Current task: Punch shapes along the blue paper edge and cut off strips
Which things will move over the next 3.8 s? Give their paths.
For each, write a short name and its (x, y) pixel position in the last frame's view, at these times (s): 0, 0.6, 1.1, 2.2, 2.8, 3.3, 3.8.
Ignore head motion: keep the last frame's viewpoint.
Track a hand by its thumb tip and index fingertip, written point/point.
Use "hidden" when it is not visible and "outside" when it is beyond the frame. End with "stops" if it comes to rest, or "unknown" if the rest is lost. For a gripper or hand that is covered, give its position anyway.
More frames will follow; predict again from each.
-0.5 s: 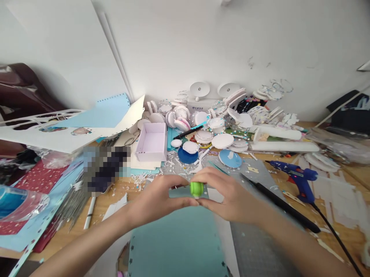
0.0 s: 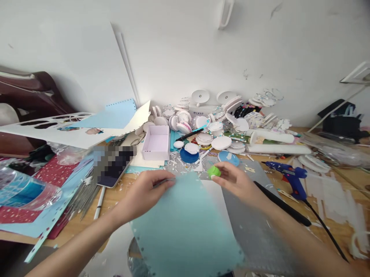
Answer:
blue paper sheet with punched edges: (184, 225) (190, 230) (200, 230) (202, 227) (200, 231) (199, 236) (197, 228)
left hand: (174, 181)/(175, 187) (163, 200)/(162, 202) (175, 198)/(176, 196) (182, 192)/(188, 193) (175, 202)/(187, 197) (162, 205)/(178, 196) (189, 201)/(192, 187)
right hand: (213, 178)/(212, 171) (217, 180)/(210, 176) (224, 206)/(223, 209) (206, 196)/(200, 197) (212, 206)/(200, 197) (222, 212)/(205, 197) (220, 199)/(207, 182)

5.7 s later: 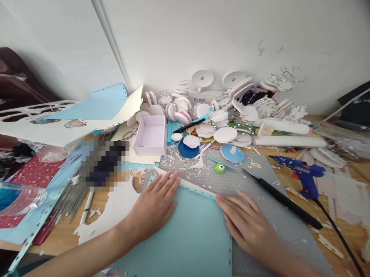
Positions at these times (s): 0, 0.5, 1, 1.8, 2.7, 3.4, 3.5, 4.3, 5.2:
blue paper sheet with punched edges: (182, 237) (180, 240) (173, 247) (167, 228) (166, 223) (162, 222) (162, 222) (161, 222) (165, 228)
long black craft knife: (283, 199) (283, 199) (283, 199) (288, 205) (259, 226) (258, 221) (253, 219) (248, 213) (268, 221)
left hand: (175, 200)/(180, 181) (181, 208)/(188, 185) (176, 216)/(187, 197) (210, 242)/(224, 211) (201, 221)/(213, 207) (201, 223)/(214, 208) (201, 222)/(213, 208) (200, 222)/(212, 207) (209, 210)/(211, 213)
right hand: (228, 216)/(215, 202) (224, 221)/(212, 205) (258, 204)/(255, 191) (282, 209)/(278, 195) (264, 236)/(250, 218) (258, 224)/(244, 210) (257, 223)/(242, 208) (253, 215)/(240, 203) (274, 227)/(258, 208)

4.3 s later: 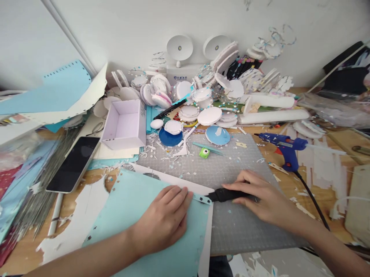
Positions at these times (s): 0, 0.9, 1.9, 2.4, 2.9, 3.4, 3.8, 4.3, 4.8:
blue paper sheet with punched edges: (139, 222) (145, 228) (142, 227) (152, 232) (154, 232) (171, 245) (175, 244) (176, 242) (176, 241)
long black craft knife: (231, 195) (250, 201) (230, 195) (229, 197) (223, 195) (220, 200) (222, 201) (208, 191) (212, 194)
left hand: (183, 214)/(195, 196) (191, 199)/(195, 202) (181, 220)/(192, 203) (172, 217)/(182, 191) (172, 221)/(178, 187) (173, 234)/(184, 202) (174, 233)/(180, 195) (173, 236)/(180, 197) (171, 242)/(172, 187)
right hand: (236, 197)/(223, 187) (256, 206)/(240, 190) (228, 197)/(214, 188) (231, 201)/(217, 189) (223, 196)/(210, 187) (222, 201)/(208, 192) (226, 203)/(211, 194) (212, 193)/(200, 184) (215, 197)/(204, 188)

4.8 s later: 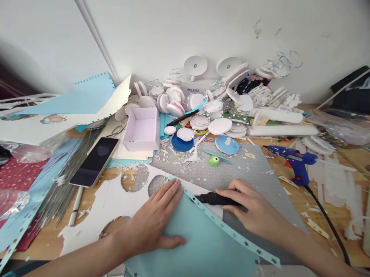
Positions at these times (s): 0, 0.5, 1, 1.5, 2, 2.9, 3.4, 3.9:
blue paper sheet with punched edges: (190, 241) (188, 240) (190, 236) (186, 233) (182, 232) (183, 244) (187, 256) (187, 256)
long black craft knife: (223, 200) (210, 190) (203, 185) (202, 184) (192, 168) (273, 187) stops
white foam board with round cutouts: (113, 206) (113, 206) (113, 206) (113, 206) (113, 206) (113, 206) (136, 211) (156, 219)
narrow blue punched paper strip: (227, 229) (227, 229) (227, 229) (227, 229) (227, 229) (222, 182) hidden hidden
left hand: (182, 243)/(184, 190) (184, 244)/(184, 194) (184, 244)/(194, 205) (184, 244)/(197, 209) (184, 246)/(197, 213) (177, 171)/(180, 173) unknown
right hand: (226, 203)/(215, 193) (214, 192)/(204, 184) (207, 186)/(196, 179) (206, 185)/(196, 179) (197, 172)/(191, 163) (234, 213)/(230, 214) (226, 219)/(211, 215) (232, 217)/(214, 214)

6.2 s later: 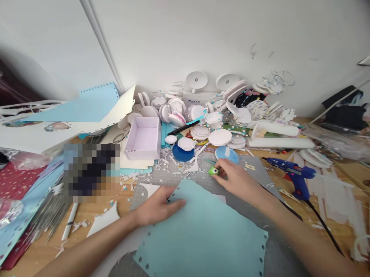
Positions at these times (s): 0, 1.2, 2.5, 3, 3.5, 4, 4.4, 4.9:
small green craft punch: (213, 171) (209, 169) (186, 181) (185, 182) (184, 182) (206, 157) (202, 166) (187, 185)
blue paper sheet with punched edges: (199, 235) (205, 228) (194, 217) (195, 218) (194, 215) (200, 219) (199, 217) (196, 214)
left hand: (189, 201)/(187, 207) (192, 188)/(188, 199) (186, 191)/(187, 177) (183, 191)/(185, 178) (183, 192)/(186, 176) (179, 182)/(181, 181) (179, 180)/(181, 180) (182, 190)/(184, 170)
right hand: (215, 174)/(215, 172) (207, 182)/(203, 166) (189, 177)/(194, 192) (192, 179)/(198, 189) (191, 180)/(184, 176) (202, 163)/(201, 154) (200, 172)/(199, 166) (188, 196)/(178, 179)

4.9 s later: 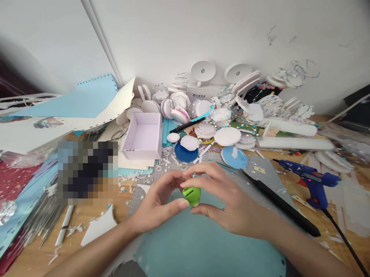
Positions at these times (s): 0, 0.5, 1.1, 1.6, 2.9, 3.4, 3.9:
small green craft punch: (192, 195) (188, 184) (193, 195) (199, 196) (210, 160) (204, 170) (202, 184)
blue paper sheet with punched edges: (205, 240) (203, 237) (203, 240) (216, 262) (207, 235) (203, 228) (202, 234)
left hand: (186, 201)/(189, 176) (189, 195)/(184, 184) (192, 212)/(191, 190) (201, 205)/(198, 175) (193, 183)/(188, 184) (186, 182)/(187, 183) (186, 187)/(190, 185)
right hand: (193, 208)/(181, 188) (196, 190)/(187, 185) (197, 188)/(208, 204) (211, 203)/(204, 185) (210, 166)/(205, 162) (199, 180)/(198, 171) (201, 194)/(196, 188)

